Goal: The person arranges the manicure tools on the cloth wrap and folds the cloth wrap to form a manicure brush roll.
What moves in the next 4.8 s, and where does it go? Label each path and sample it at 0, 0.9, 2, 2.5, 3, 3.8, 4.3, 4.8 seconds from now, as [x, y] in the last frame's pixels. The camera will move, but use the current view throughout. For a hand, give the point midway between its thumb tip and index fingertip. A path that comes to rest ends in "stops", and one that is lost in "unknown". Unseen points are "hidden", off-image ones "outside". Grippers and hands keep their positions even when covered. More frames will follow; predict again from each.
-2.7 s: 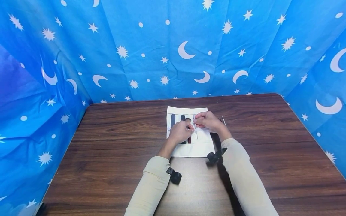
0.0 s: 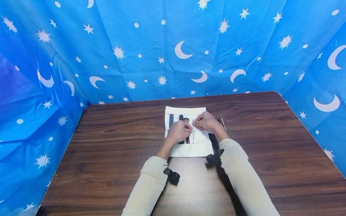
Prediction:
thin silver manicure tool: [224, 125] [224, 125] [224, 125] [226, 125] [223, 117] [207, 114] [203, 116] [200, 117]
right hand: [196, 125] [211, 113] [226, 121] [227, 121] [223, 112] [209, 105] [205, 108] [203, 109]

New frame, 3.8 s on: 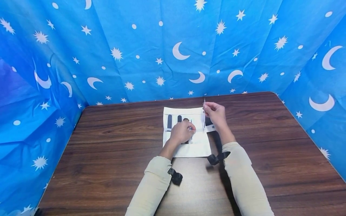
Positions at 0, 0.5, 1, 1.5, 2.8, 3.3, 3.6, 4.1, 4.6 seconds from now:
thin silver manicure tool: [205, 115] [201, 116] [199, 117] [198, 118] [198, 127] [198, 128] [198, 130] stops
right hand: [206, 105] [203, 108] [201, 109] [200, 110] [199, 117] [199, 117] [200, 121] [201, 125] [208, 118]

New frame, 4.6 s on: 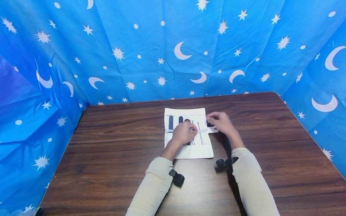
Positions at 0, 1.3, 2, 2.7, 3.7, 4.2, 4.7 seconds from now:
thin red nail brush: hidden [223, 128] [223, 129] [220, 120] [209, 117] [207, 116] [205, 120]
right hand: [210, 118] [224, 123] [223, 125] [220, 117] [211, 111] [210, 110] [207, 114]

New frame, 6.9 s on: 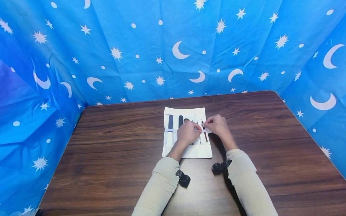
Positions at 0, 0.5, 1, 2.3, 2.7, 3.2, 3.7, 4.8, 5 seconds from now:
white cloth wrap: [187, 133] [187, 133] [186, 135] [189, 131] [190, 129] [190, 129] [189, 129] [189, 126] [188, 126]
thin silver manicure tool: hidden hidden [193, 135] [193, 123] [190, 122] stops
thin silver manicure tool: [200, 134] [200, 134] [199, 136] [193, 118] [191, 117] stops
thin red nail brush: [204, 131] [205, 132] [205, 136] [191, 114] [189, 113] stops
left hand: [203, 131] [202, 128] [167, 107] [162, 145] [165, 147] [168, 142] [171, 143] [166, 134] [168, 132]
right hand: [207, 125] [209, 122] [218, 140] [215, 114] [213, 110] [210, 114] [210, 140] [219, 134] [217, 129]

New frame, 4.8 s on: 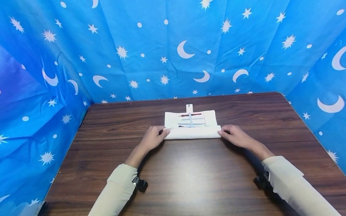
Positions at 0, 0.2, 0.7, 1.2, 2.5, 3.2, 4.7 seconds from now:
left hand: [169, 133] [171, 131] [174, 137] [169, 124] [187, 130] stops
right hand: [223, 134] [220, 129] [216, 132] [217, 124] [198, 110] [192, 119] [192, 122]

